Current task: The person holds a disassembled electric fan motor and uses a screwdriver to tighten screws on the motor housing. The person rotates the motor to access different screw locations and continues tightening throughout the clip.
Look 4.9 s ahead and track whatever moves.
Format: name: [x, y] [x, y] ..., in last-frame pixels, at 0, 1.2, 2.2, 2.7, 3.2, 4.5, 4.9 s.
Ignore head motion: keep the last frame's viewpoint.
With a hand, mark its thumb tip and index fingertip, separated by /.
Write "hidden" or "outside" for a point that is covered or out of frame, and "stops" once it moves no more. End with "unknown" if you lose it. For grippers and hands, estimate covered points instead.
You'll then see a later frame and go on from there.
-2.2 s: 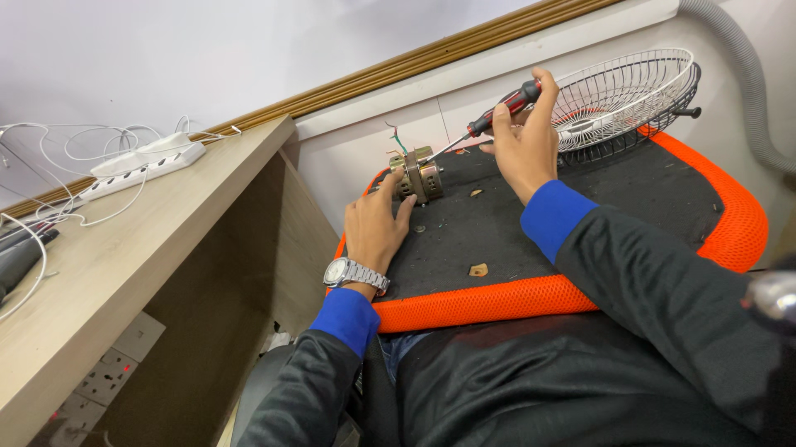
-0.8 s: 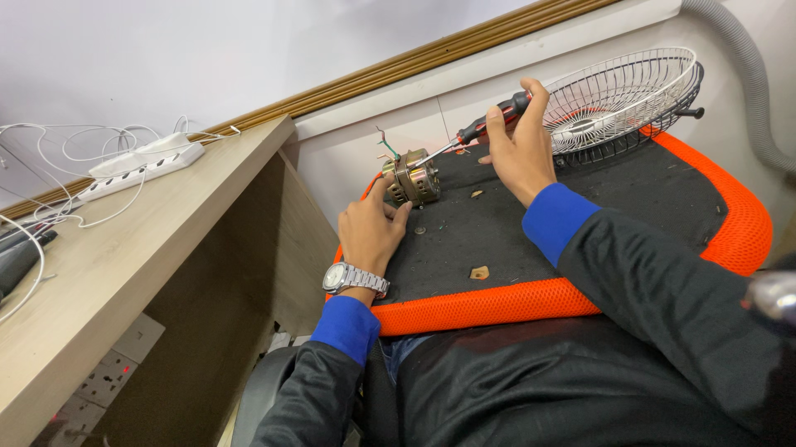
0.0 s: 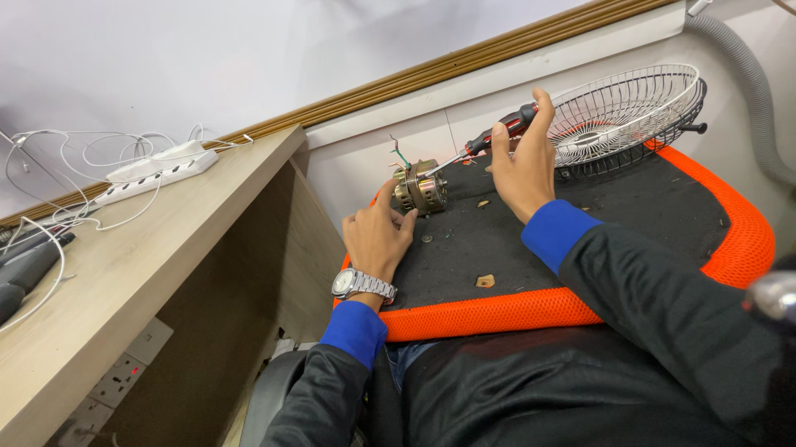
left hand: [414, 214]/[396, 182] [422, 222]/[403, 181] [423, 227]/[400, 183] [427, 231]/[400, 184] stops
right hand: [498, 129]/[536, 88] [498, 131]/[530, 89] [496, 123]/[526, 74] [500, 126]/[529, 87] [499, 123]/[535, 83] [498, 124]/[535, 80] [495, 126]/[529, 80]

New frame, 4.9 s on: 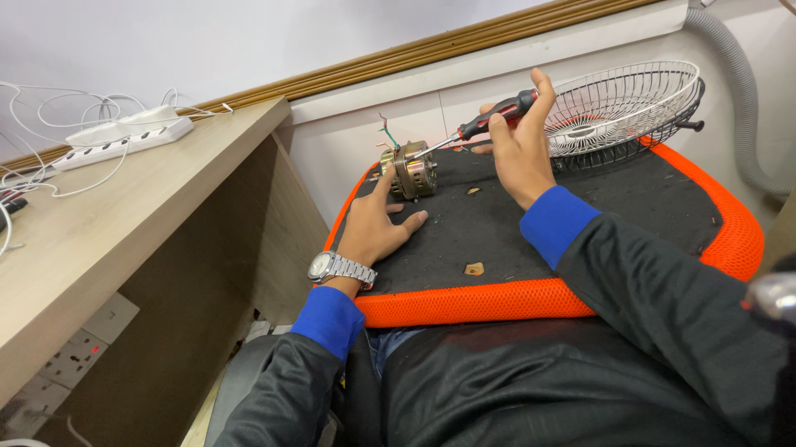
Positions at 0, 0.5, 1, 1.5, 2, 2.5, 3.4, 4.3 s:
right hand: [496, 112]/[534, 66] [490, 123]/[520, 79] [490, 119]/[526, 77] [498, 118]/[533, 82] [492, 115]/[520, 77] [494, 121]/[524, 83] [489, 117]/[516, 87] [494, 119]/[527, 74]

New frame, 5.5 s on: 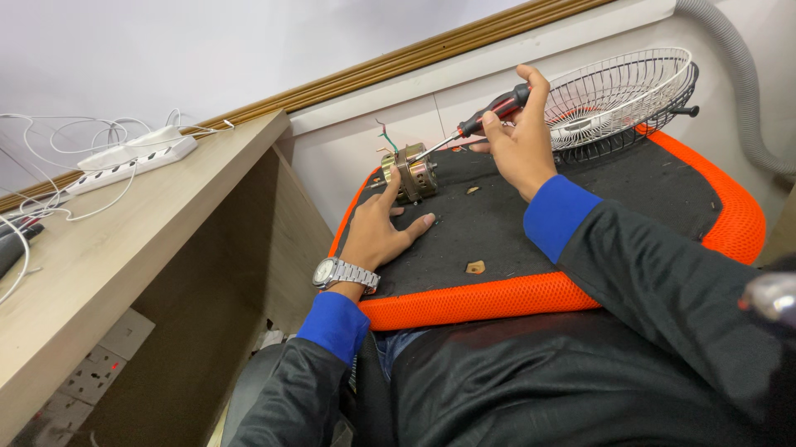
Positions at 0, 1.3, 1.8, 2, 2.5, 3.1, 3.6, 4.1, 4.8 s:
left hand: [432, 222]/[393, 168] [427, 209]/[388, 160] stops
right hand: [490, 116]/[519, 70] [493, 113]/[523, 74] [499, 115]/[530, 66] [500, 113]/[535, 61] [497, 117]/[532, 69] [499, 116]/[532, 69] [499, 119]/[530, 77] [494, 113]/[518, 75] [491, 111]/[517, 66]

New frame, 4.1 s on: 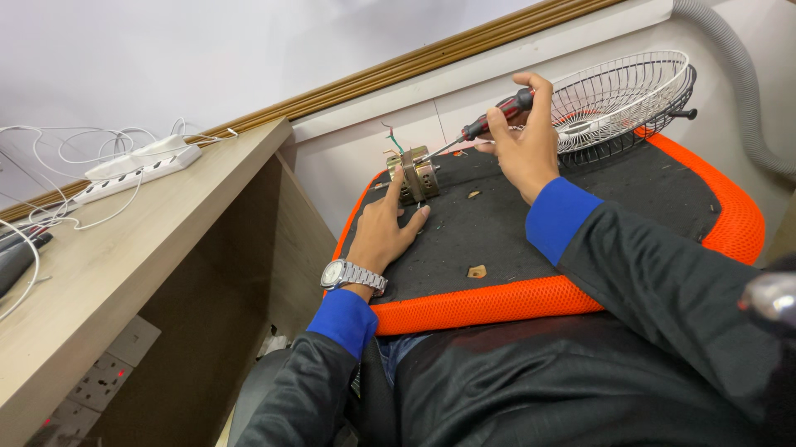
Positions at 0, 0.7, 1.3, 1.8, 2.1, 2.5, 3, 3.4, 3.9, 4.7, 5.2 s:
red and black screwdriver: [481, 124] [479, 125] [481, 130] [477, 125] [479, 127] [480, 125] [478, 124] [476, 124] [465, 126] stops
metal fan motor with wires: [413, 175] [413, 176] [414, 177] [412, 176] [412, 176] [414, 177] [413, 175] [410, 177] [400, 180] stops
right hand: [494, 119]/[517, 81] [491, 117]/[516, 73] [498, 118]/[522, 83] [491, 117]/[515, 71] [498, 120]/[522, 76] [493, 115]/[519, 70] [491, 115]/[511, 78] [485, 118]/[512, 74] [479, 122]/[504, 76] [470, 123]/[498, 77] [470, 125]/[497, 83]

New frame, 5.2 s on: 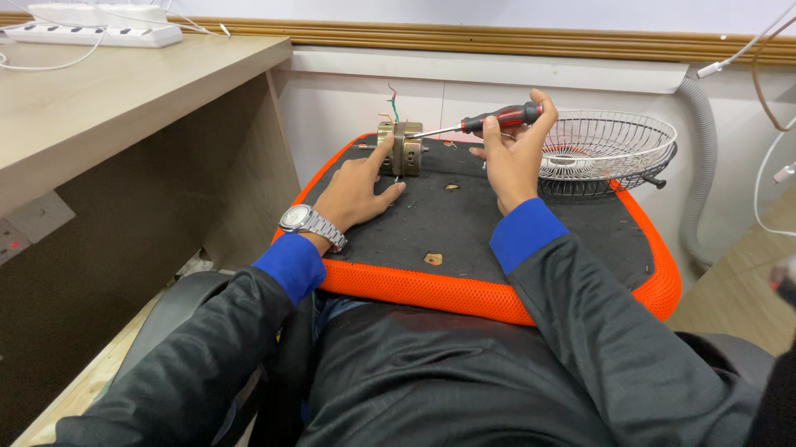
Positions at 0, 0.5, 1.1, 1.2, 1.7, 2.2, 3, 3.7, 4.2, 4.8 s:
red and black screwdriver: [484, 122] [482, 127] [486, 122] [486, 120] [487, 124] [486, 122] [490, 121] [492, 122] [490, 124] [461, 148]
right hand: [492, 123]/[532, 93] [499, 120]/[536, 92] [494, 126]/[538, 89] [495, 125]/[536, 89] [494, 132]/[536, 96] [497, 130]/[544, 94] [501, 124]/[543, 87] [498, 123]/[542, 93] [499, 125]/[542, 95] [461, 133]/[487, 97]

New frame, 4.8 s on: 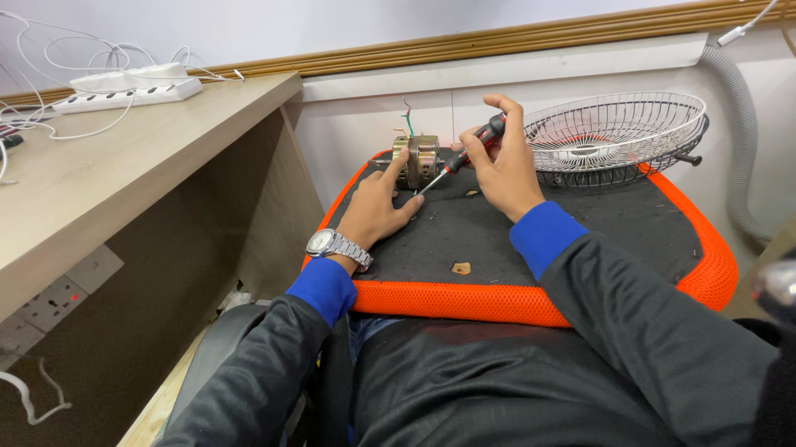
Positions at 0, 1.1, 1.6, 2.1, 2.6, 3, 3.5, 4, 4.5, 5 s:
red and black screwdriver: [465, 154] [480, 217] [491, 205] [491, 205] [491, 205] [491, 205] [491, 205] [491, 205] [484, 204] [485, 108]
right hand: [466, 137]/[487, 98] [458, 204]/[463, 178] [466, 182]/[475, 160] outside/[508, 399] outside/[543, 339] outside/[579, 321] [776, 418]/[575, 278] [600, 225]/[538, 187] [463, 198]/[494, 192] [492, 99]/[484, 100]

